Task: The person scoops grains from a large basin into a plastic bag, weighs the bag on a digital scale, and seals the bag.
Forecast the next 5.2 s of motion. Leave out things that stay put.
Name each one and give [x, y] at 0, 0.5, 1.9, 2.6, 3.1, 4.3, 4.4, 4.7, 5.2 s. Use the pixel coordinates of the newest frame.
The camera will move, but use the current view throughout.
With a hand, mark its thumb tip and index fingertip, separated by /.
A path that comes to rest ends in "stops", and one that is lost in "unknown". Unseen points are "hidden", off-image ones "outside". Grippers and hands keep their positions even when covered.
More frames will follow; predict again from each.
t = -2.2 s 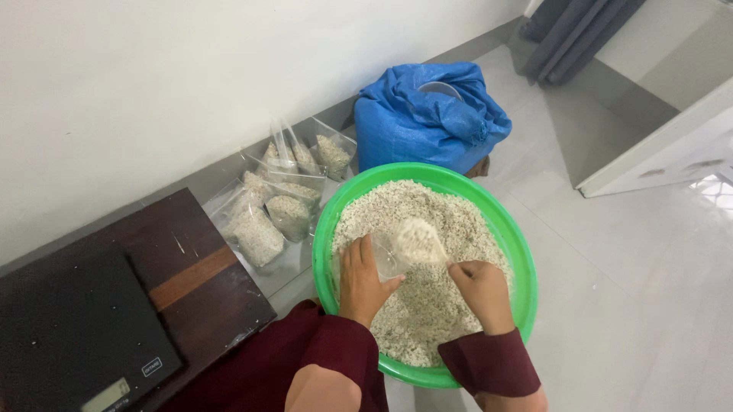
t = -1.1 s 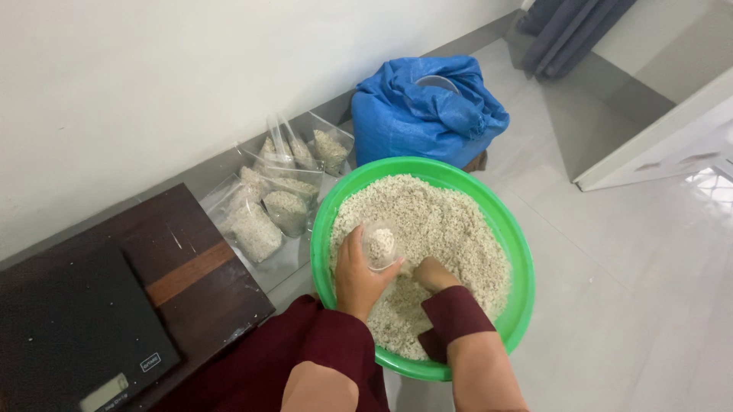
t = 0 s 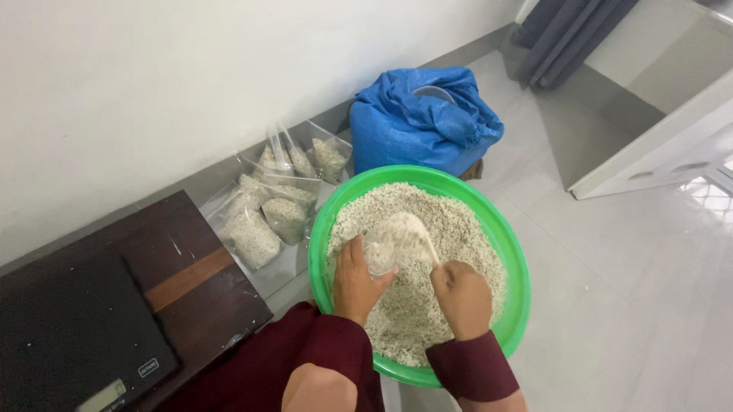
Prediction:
cream plastic rice paddle: [419, 237] [421, 239] [418, 228] [420, 244] [420, 244] [422, 225] [424, 228] [414, 238] [440, 246]
right hand: [436, 267]/[441, 272] [434, 266]/[439, 271] [437, 252]/[436, 261] [432, 274]/[441, 279] [436, 273]/[446, 281] [445, 251]/[443, 256] [446, 253]/[447, 257] [436, 268]/[443, 264] [461, 274]/[474, 297]

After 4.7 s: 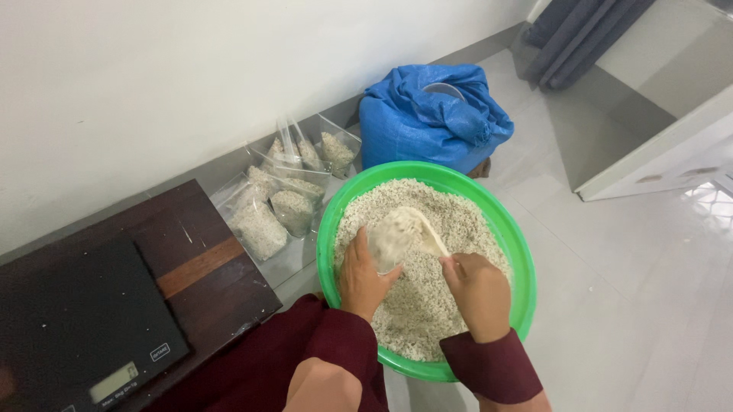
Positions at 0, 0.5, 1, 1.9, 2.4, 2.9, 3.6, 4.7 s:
cream plastic rice paddle: [423, 232] [448, 241] [444, 337] [432, 282] [422, 228] [431, 231] [464, 292] [436, 233]
right hand: [444, 262]/[451, 259] [468, 270]/[481, 292] [474, 324]/[476, 322] [454, 271]/[453, 279] [449, 254]/[445, 265] [453, 265]/[460, 260] [487, 302]/[492, 305] [459, 264]/[464, 259]

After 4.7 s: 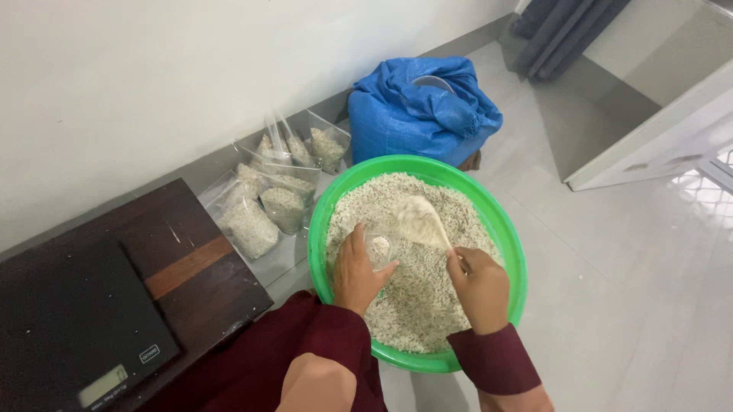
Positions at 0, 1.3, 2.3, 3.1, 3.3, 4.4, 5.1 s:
clear zip bag of grains: [379, 246] [405, 250] [408, 253] [421, 253] [425, 255] [418, 233] [420, 229]
left hand: [397, 263]/[360, 222] [361, 240]/[363, 225] [402, 271]/[378, 238] [415, 295]/[396, 262] [420, 303]/[395, 263] [401, 277]/[387, 234] [422, 280]/[389, 234]
right hand: [449, 255]/[454, 251] [382, 281]/[391, 242] [380, 265]/[397, 240] [405, 252]/[421, 226] [417, 245]/[435, 232] [401, 254]/[410, 236] [407, 249]/[421, 229]

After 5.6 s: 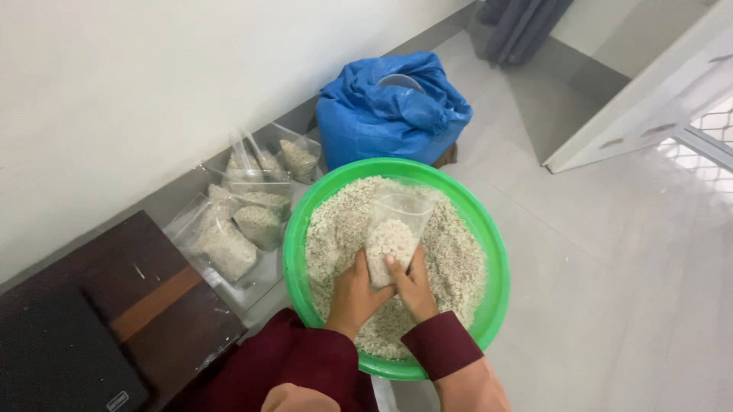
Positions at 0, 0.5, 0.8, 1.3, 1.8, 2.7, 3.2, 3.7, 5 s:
clear zip bag of grains: [394, 233] [383, 227] [296, 211] [15, 308] [13, 338] [33, 330] [23, 333] [189, 239] [346, 251]
cream plastic rice paddle: hidden hidden hidden [389, 297] [389, 297] [389, 297] [389, 297] [389, 297] [388, 251]
left hand: [400, 285]/[366, 246] [385, 280]/[355, 228] [302, 282]/[267, 226] [46, 379]/outside [35, 397]/outside [33, 392]/outside [52, 381]/outside [212, 280]/[144, 238] [362, 268]/[310, 222]
right hand: [390, 255]/[408, 231] [375, 249]/[395, 217] [294, 248]/[310, 207] [28, 351]/[56, 257] [39, 383]/[49, 292] [74, 315]/[82, 262] [49, 344]/[48, 292] [213, 248]/[211, 209] [409, 265]/[411, 272]

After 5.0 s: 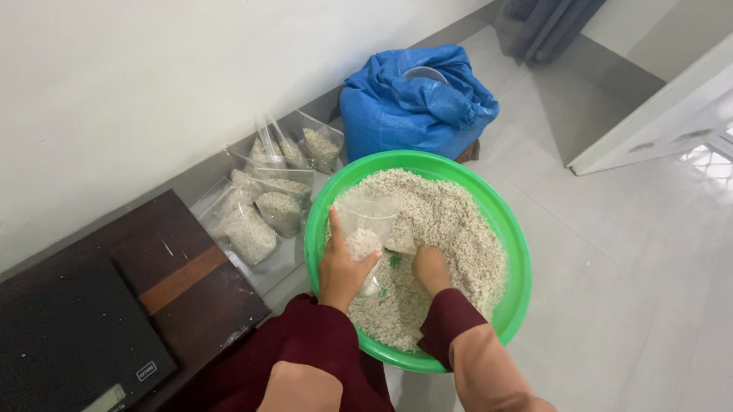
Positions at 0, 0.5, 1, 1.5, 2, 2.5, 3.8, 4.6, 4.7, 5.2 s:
clear zip bag of grains: [364, 238] [377, 237] [381, 240] [383, 238] [388, 232] [397, 226] [177, 236] [75, 309] stops
cream plastic rice paddle: [402, 244] [433, 205] [431, 203] [428, 205] hidden hidden [409, 274] stops
left hand: [380, 256]/[331, 208] [387, 266]/[353, 214] [389, 265]/[356, 214] [390, 265]/[357, 215] [392, 254]/[352, 210] [403, 259]/[365, 219] [124, 282]/[126, 247] outside outside outside
right hand: [423, 258]/[424, 266] [454, 232]/[454, 227] [459, 231]/[459, 223] [454, 235]/[457, 227] [379, 292]/[386, 261] [379, 263]/[395, 227] [198, 263]/[206, 222] [84, 332]/[101, 262] [93, 323]/[103, 258] [127, 284]/[125, 242]

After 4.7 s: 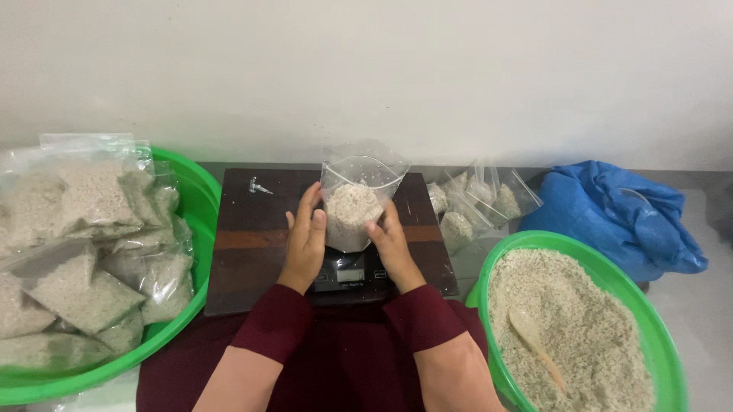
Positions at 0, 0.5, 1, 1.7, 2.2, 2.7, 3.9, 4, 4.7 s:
clear zip bag of grains: [355, 206] [353, 206] [353, 206] [352, 201] [387, 251] [375, 271] [374, 296] [373, 296] [371, 284]
left hand: [320, 210]/[318, 184] [295, 206]/[294, 183] [296, 205]/[297, 183] [328, 182]/[327, 169] [362, 215]/[365, 203] [348, 235]/[350, 230] [368, 264]/[365, 258] [367, 263]/[363, 258] [363, 254]/[354, 243]
right hand: [367, 219]/[375, 186] [395, 209]/[392, 184] [386, 211]/[385, 186] [375, 182]/[373, 169] [443, 210]/[431, 189] [430, 221]/[419, 213] [385, 263]/[386, 245] [381, 265]/[383, 251] [367, 258]/[375, 249]

